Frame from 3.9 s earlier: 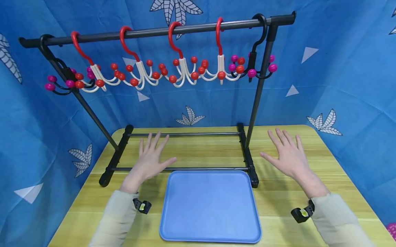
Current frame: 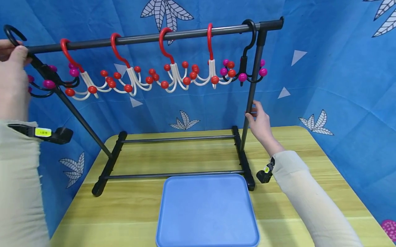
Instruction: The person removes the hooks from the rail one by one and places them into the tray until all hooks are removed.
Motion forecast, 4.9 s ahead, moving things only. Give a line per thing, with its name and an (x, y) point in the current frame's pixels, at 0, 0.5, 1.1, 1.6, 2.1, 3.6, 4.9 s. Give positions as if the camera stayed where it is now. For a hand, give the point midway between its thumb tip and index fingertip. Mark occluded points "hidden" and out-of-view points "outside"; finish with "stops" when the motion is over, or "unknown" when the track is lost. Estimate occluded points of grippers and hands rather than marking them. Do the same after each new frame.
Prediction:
black hook hanger with pink balls: hidden hidden (46, 116) (74, 136) (105, 150) (194, 177) (235, 186)

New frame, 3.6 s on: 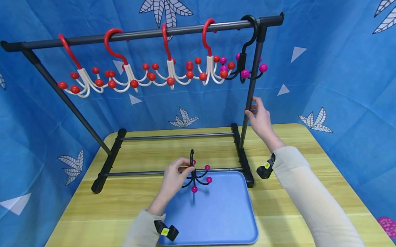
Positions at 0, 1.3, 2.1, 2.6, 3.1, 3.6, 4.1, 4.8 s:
black hook hanger with pink balls: (194, 174) (235, 184) stops
left hand: (195, 165) (238, 174) (222, 172) (178, 139) (135, 103) (92, 58) (75, 51) (81, 52)

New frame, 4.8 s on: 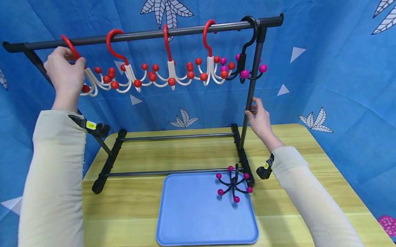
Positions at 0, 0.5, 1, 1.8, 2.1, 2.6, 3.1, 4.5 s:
red and white hook hanger: (88, 74) (77, 70) (83, 83) (119, 124) (131, 134) (154, 149) (172, 160) (210, 183)
left hand: (83, 53) (70, 45) (77, 58) (115, 107) (128, 119) (154, 137) (173, 150) (213, 177)

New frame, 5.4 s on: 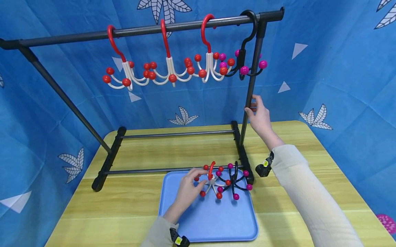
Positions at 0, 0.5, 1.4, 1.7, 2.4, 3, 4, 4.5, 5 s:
red and white hook hanger: (127, 69) (127, 69) (127, 69) (127, 69) (123, 69) (118, 68) (139, 119) (153, 139) (166, 156)
left hand: (208, 175) (173, 142) (118, 57) (119, 47) (117, 42) (109, 40) (133, 100) (149, 124) (164, 145)

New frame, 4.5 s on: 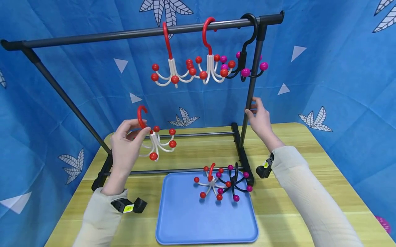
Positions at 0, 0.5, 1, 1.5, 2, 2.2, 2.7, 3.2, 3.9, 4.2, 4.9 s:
red and white hook hanger: (154, 139) (166, 156) (178, 172) (186, 182) (189, 184) stops
left hand: (150, 125) (165, 145) (179, 163) (186, 175) (192, 181) (191, 182) (177, 164) (170, 132) (161, 69) (166, 52) (170, 42)

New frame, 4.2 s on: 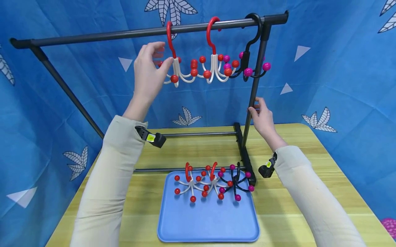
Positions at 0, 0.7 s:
left hand: (170, 52) (175, 41)

